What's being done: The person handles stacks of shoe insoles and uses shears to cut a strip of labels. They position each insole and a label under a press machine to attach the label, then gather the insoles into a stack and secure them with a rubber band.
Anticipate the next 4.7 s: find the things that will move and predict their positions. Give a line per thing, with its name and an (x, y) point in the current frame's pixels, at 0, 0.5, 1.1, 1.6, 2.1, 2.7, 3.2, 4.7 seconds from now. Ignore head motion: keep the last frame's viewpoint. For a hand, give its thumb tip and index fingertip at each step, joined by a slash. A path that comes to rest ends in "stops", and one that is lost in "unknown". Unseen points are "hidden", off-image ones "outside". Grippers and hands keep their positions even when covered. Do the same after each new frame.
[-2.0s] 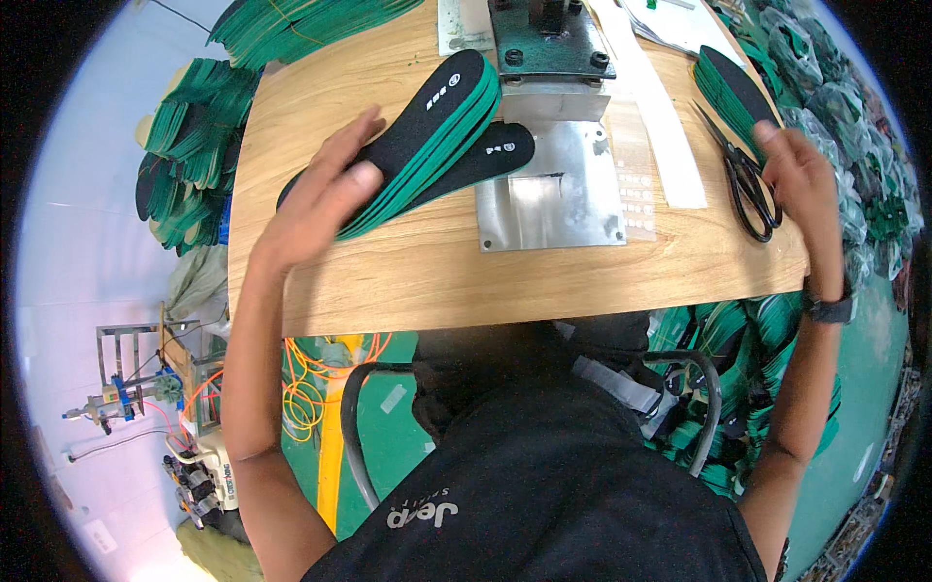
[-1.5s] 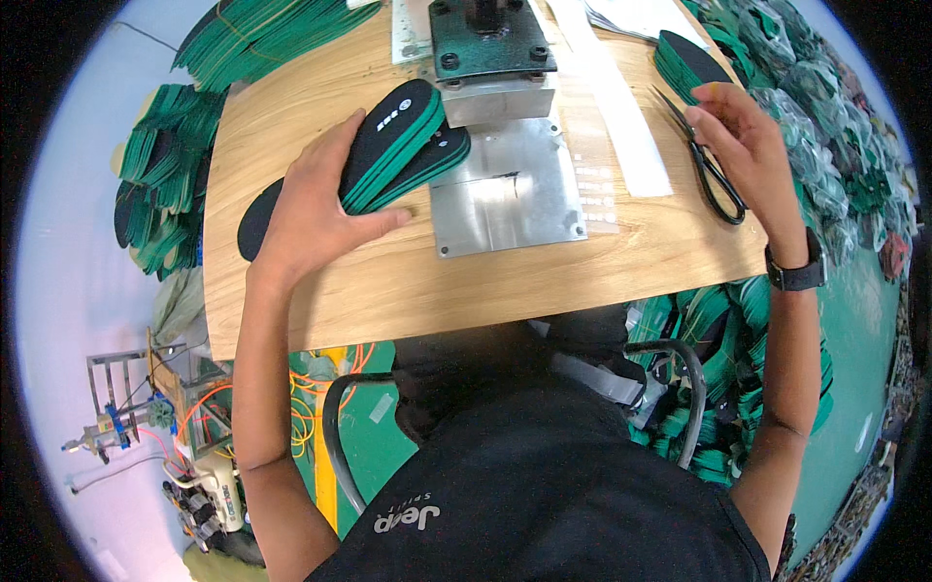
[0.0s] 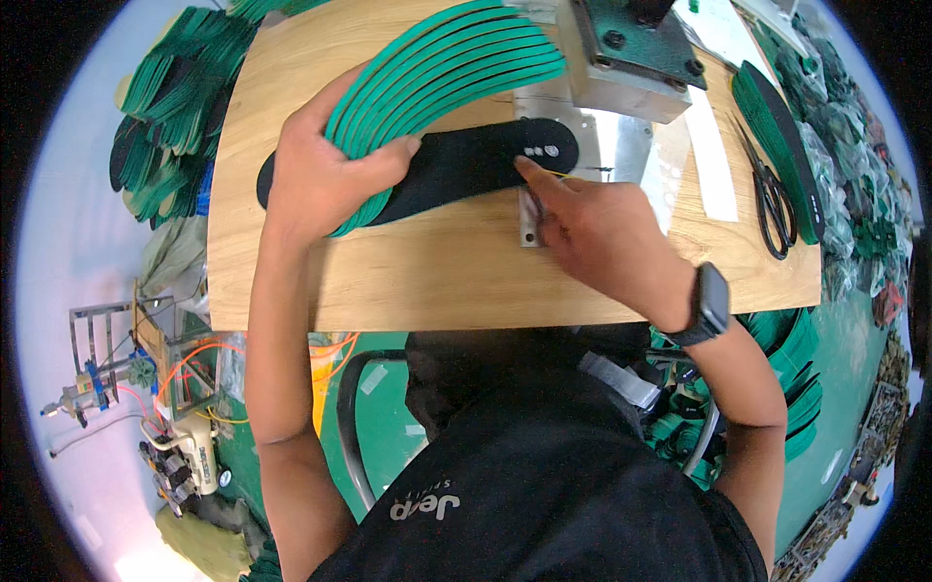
green and black insole stack: (400, 105) (406, 60) (417, 56) (428, 57) (432, 78) (433, 83) (427, 88) (419, 61)
clear label strip: (663, 182) (660, 177) (656, 185) (667, 198) (665, 192) (592, 174) (567, 165) (580, 165)
left hand: (406, 143)/(393, 88) (404, 104)/(384, 74) (443, 66)/(418, 53) (451, 77)/(429, 55) (425, 118)/(413, 84) (435, 122)/(424, 78) (432, 125)/(419, 83) (429, 103)/(418, 73)
right hand: (561, 210)/(536, 165) (655, 223)/(664, 206) (688, 238)/(693, 244) (679, 260)/(685, 258) (669, 225)/(692, 223) (603, 185)/(618, 192) (614, 200)/(597, 159) (603, 197)/(592, 156)

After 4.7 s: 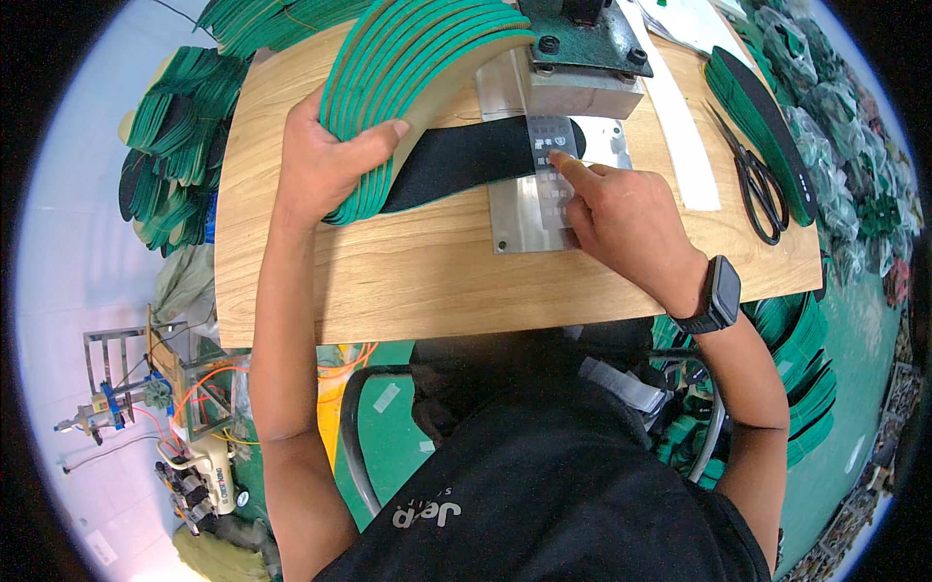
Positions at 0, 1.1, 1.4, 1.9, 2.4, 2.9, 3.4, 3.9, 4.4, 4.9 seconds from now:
green and black insole stack: (386, 90) (383, 87) (383, 85) (389, 88) (389, 88) (388, 89) (391, 92) (402, 93) (397, 99) (437, 172)
clear label strip: (552, 172) (554, 166) (554, 166) (552, 165) (549, 164) (557, 166) (557, 166) (557, 166) (552, 179) (679, 177)
left hand: (397, 128)/(388, 101) (394, 124)/(384, 101) (397, 125)/(386, 105) (402, 126)/(393, 99) (405, 129)/(394, 103) (406, 128)/(396, 100) (411, 126)/(399, 100) (416, 128)/(405, 101) (415, 142)/(404, 106) (446, 217)/(450, 122)
right hand: (577, 200)/(564, 162) (616, 207)/(600, 165) (623, 215)/(606, 177) (579, 184)/(563, 152) (581, 184)/(564, 153) (607, 204)/(593, 170) (642, 244)/(631, 214) (640, 265)/(633, 237) (577, 237)/(581, 194) (709, 212)/(713, 172)

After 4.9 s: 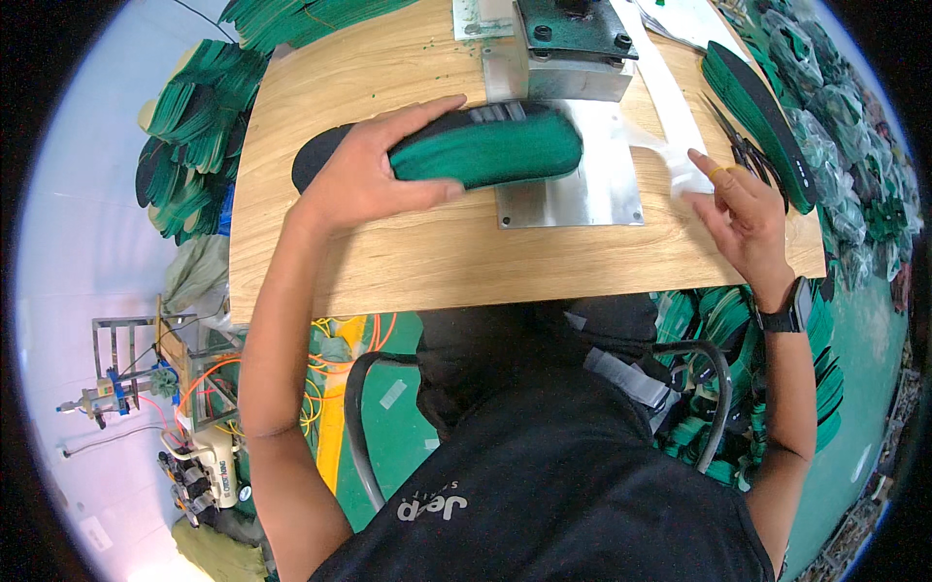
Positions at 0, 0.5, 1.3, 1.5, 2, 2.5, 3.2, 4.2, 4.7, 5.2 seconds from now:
green and black insole stack: (444, 150) (415, 180) (364, 168) (358, 163) (329, 290) (331, 185) (313, 202) (302, 524) (467, 512) (647, 495)
green and black insole stack: (762, 121) (762, 121) (764, 125) (787, 124) (332, 273) (350, 233) (338, 244) (347, 561) (496, 541) (633, 546)
yellow rubber band: hidden hidden hidden hidden hidden hidden hidden hidden (473, 407) (634, 369)
left hand: (452, 190)/(457, 106) (402, 213)/(382, 150) (322, 238)/(309, 161) (305, 240)/(294, 172) (293, 288)/(270, 263) (293, 325)/(206, 232) (252, 273)/(221, 202) (251, 405)/(275, 357) (451, 442)/(443, 412) (539, 320)/(512, 304)
right hand: (704, 191)/(705, 152) (785, 90)/(782, 88) (758, 123)/(773, 103) (785, 128)/(797, 108) (312, 269)/(293, 206) (387, 253)/(338, 144) (351, 258)/(288, 182) (423, 571)/(278, 490) (568, 560)/(418, 489) (631, 528)/(700, 434)

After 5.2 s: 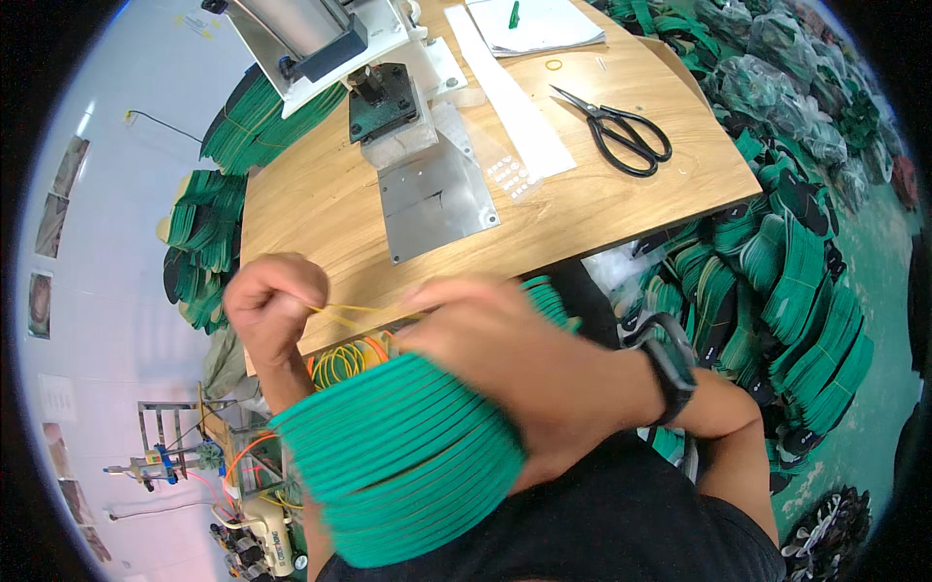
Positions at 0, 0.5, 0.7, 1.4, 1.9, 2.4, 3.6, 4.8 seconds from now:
green and black insole stack: (415, 415) (616, 240) (696, 220) (801, 236) (741, 105) hidden hidden hidden
green and black insole stack: (444, 480) (601, 321) (670, 294) (831, 302) (776, 98) hidden hidden hidden
clear label strip: (510, 175) (510, 175) (510, 175) (510, 175) (510, 175) (502, 179) (508, 246) (488, 223)
black shears: (616, 129) (616, 129) (616, 129) (616, 129) (616, 129) (616, 129) (616, 129) (569, 291)
yellow rubber band: (354, 311) (619, 331) (694, 309) (780, 309) hidden hidden hidden hidden
left hand: (297, 296)/(305, 297) (526, 414)/(525, 399) (596, 411)/(577, 389) (730, 403)/(760, 248) (591, 284)/(591, 249) (471, 256)/(476, 247) (492, 250)/(494, 244) (497, 235)/(461, 173)
right hand: (470, 475)/(396, 343) (622, 348)/(680, 223) (669, 327)/(751, 223) (810, 352)/(796, 286) (792, 85)/(791, 42) (533, 198)/(519, 185) (625, 134)/(621, 124) (586, 390)/(560, 270)

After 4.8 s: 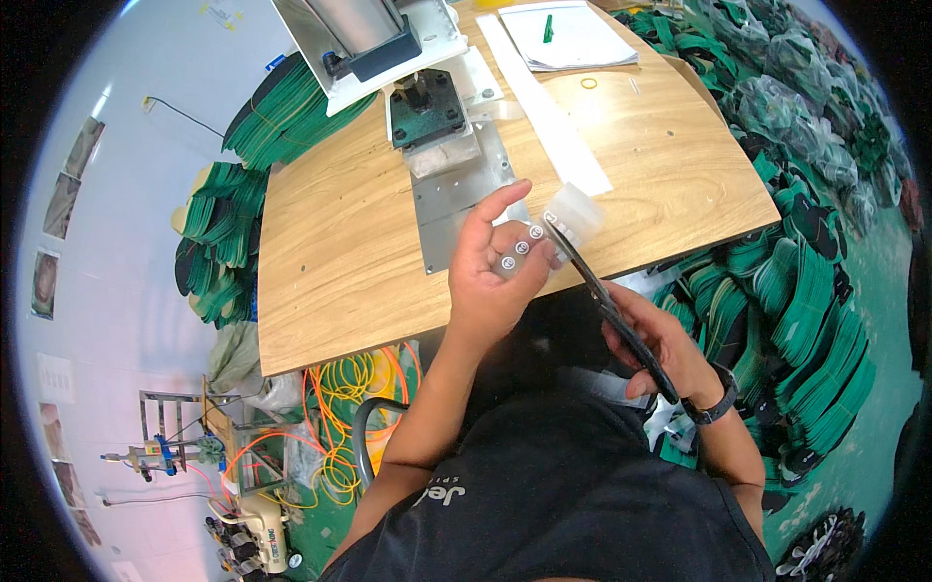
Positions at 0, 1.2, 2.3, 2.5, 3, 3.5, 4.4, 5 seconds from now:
clear label strip: (536, 237) (627, 286) (616, 200) stops
black shears: (609, 308) (657, 143) stops
banded green insole bundle with tan underside: (277, 99) (277, 99) (284, 101) (267, 121) (284, 290) (294, 286) (279, 199) (274, 206)
unlabelled green and black insole stack: hidden hidden hidden hidden (316, 273) (318, 268) (396, 254) (376, 280)
left hand: (547, 250)/(517, 186) (617, 269)/(620, 262) (281, 123)/(273, 79) (268, 122)/(252, 104) (301, 293)/(287, 267) (308, 298)/(289, 268) (271, 193)/(258, 158) (347, 309)/(311, 282)
right hand: (622, 403)/(599, 287) (664, 158)/(672, 131) (659, 240)/(657, 242) (586, 250)/(586, 256) (334, 304)/(340, 244) (326, 304)/(325, 245) (463, 275)/(446, 220) (410, 316)/(401, 270)

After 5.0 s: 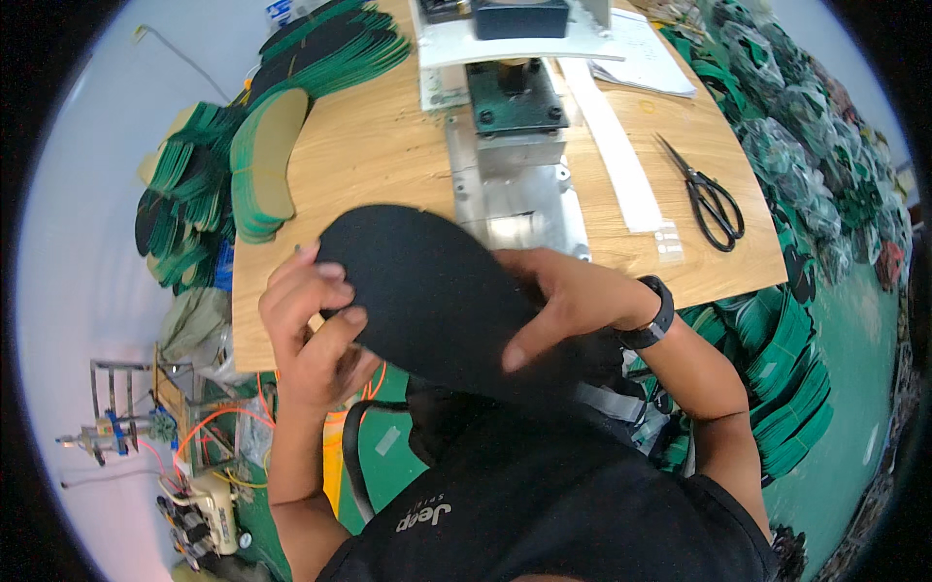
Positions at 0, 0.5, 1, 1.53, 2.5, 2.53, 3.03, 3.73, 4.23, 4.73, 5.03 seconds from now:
clear label strip: (668, 240) (668, 240) (668, 240) (668, 240) (668, 240) (668, 240) (668, 240) (668, 240) (663, 241) (575, 287) (536, 311)
unlabelled green and black insole stack: (444, 306) (465, 284) (465, 287) (466, 289) (463, 269) (462, 270) (462, 269) (443, 203) stops
left hand: (388, 331)/(356, 300) (402, 328)/(389, 237) (402, 323)/(368, 259) (398, 327)/(366, 252) (369, 285)/(359, 218) (373, 301)/(361, 221) (378, 314)/(357, 209) (362, 248)/(335, 160) (390, 292)/(396, 266) (555, 297)/(555, 284) (517, 305)/(512, 303)
right hand: (506, 367)/(463, 290) (554, 308)/(526, 229) (556, 306)/(548, 223) (559, 307)/(569, 214) (569, 283)/(576, 211) (569, 291)/(574, 216) (573, 291)/(578, 216) (540, 213)/(548, 162) (664, 261)/(676, 249) (604, 289)/(587, 289) (556, 316)/(553, 332)

